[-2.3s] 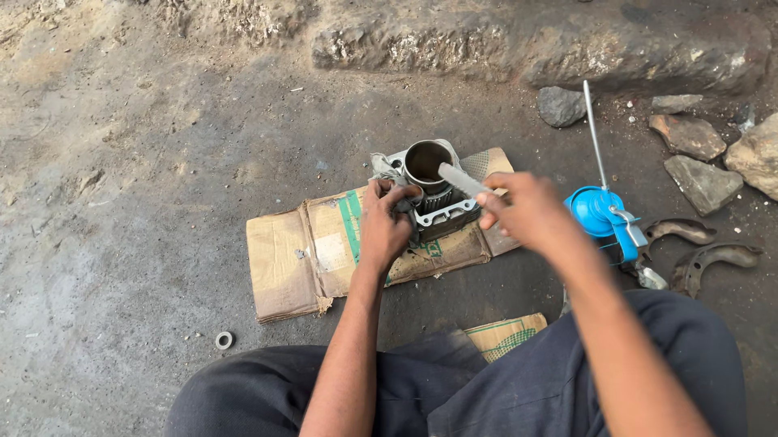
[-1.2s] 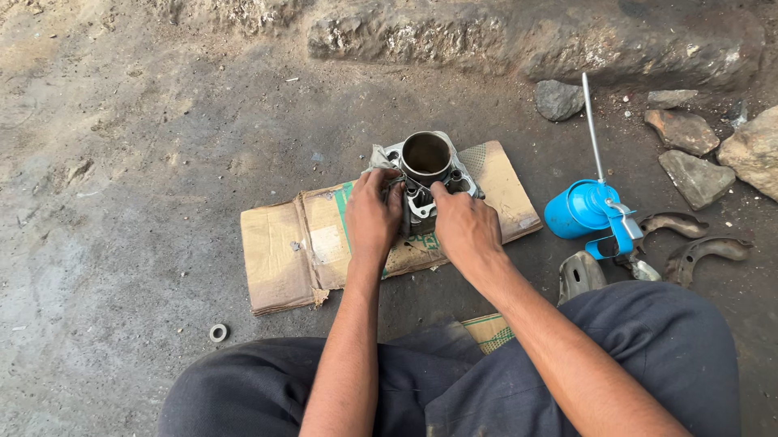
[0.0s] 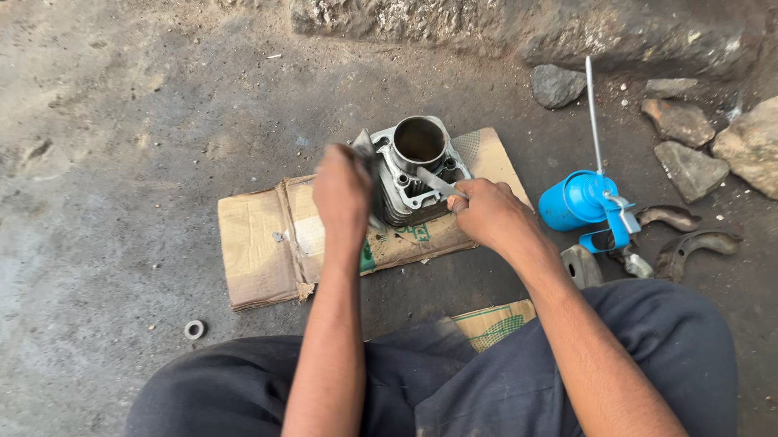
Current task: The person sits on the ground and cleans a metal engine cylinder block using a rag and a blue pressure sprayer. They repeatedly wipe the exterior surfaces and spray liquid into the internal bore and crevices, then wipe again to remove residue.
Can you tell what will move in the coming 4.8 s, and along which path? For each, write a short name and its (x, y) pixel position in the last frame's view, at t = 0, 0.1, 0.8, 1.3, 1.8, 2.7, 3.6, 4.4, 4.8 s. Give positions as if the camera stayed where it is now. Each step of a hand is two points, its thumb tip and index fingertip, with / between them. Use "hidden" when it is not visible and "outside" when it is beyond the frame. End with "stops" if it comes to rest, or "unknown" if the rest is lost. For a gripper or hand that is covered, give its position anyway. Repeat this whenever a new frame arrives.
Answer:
grey cloth rag: (366, 164) (349, 143) (423, 216) (482, 194) (470, 198) (467, 256) (458, 242) stops
flat metal scraper blade: (442, 186) (442, 191) (548, 150) (475, 98) (449, 132) (430, 165) (428, 177) (436, 159) (452, 141)
left hand: (362, 151)/(354, 152) (347, 137)/(337, 138) (462, 185)/(454, 169) (438, 190)/(426, 177) (458, 221)/(458, 197) (449, 228)/(442, 211) (402, 212)/(389, 199) (403, 208)/(387, 200) (416, 209)/(402, 197)
right hand: (455, 199)/(459, 188) (451, 204)/(452, 197) (532, 171)/(534, 180) (457, 131)/(463, 130) (457, 153)/(457, 144) (438, 181)/(441, 170) (451, 185)/(445, 171) (439, 178)/(449, 155) (442, 164)/(448, 161)

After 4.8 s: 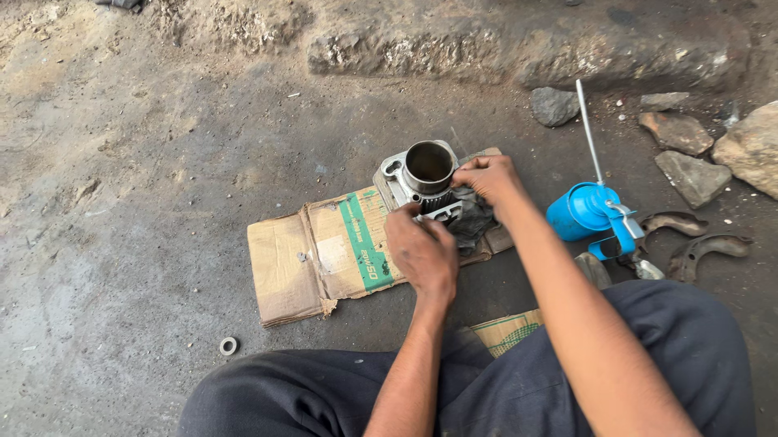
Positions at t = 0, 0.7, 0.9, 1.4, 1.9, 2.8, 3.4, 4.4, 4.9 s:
grey cloth rag: (472, 218) (472, 218) (472, 218) (472, 218) (472, 218) (472, 218) (468, 180) (498, 225) (508, 288)
flat metal scraper blade: (462, 158) (462, 154) (490, 160) (476, 170) (493, 163) (474, 164) (474, 165) hidden hidden
left hand: (431, 221)/(417, 210) (455, 226)/(453, 185) (451, 225)/(451, 187) (452, 226)/(447, 189) (455, 226)/(447, 188) (463, 231)/(446, 199) (475, 237)/(470, 195) (501, 259)/(492, 247) (467, 220)/(461, 206)
right hand: (453, 179)/(459, 176) (463, 183)/(471, 170) (485, 184)/(491, 163) (496, 179)/(487, 166) (501, 96)/(497, 115) (545, 90)/(519, 129) (533, 92)/(520, 120) (501, 115)/(504, 138) (466, 178)/(479, 197)

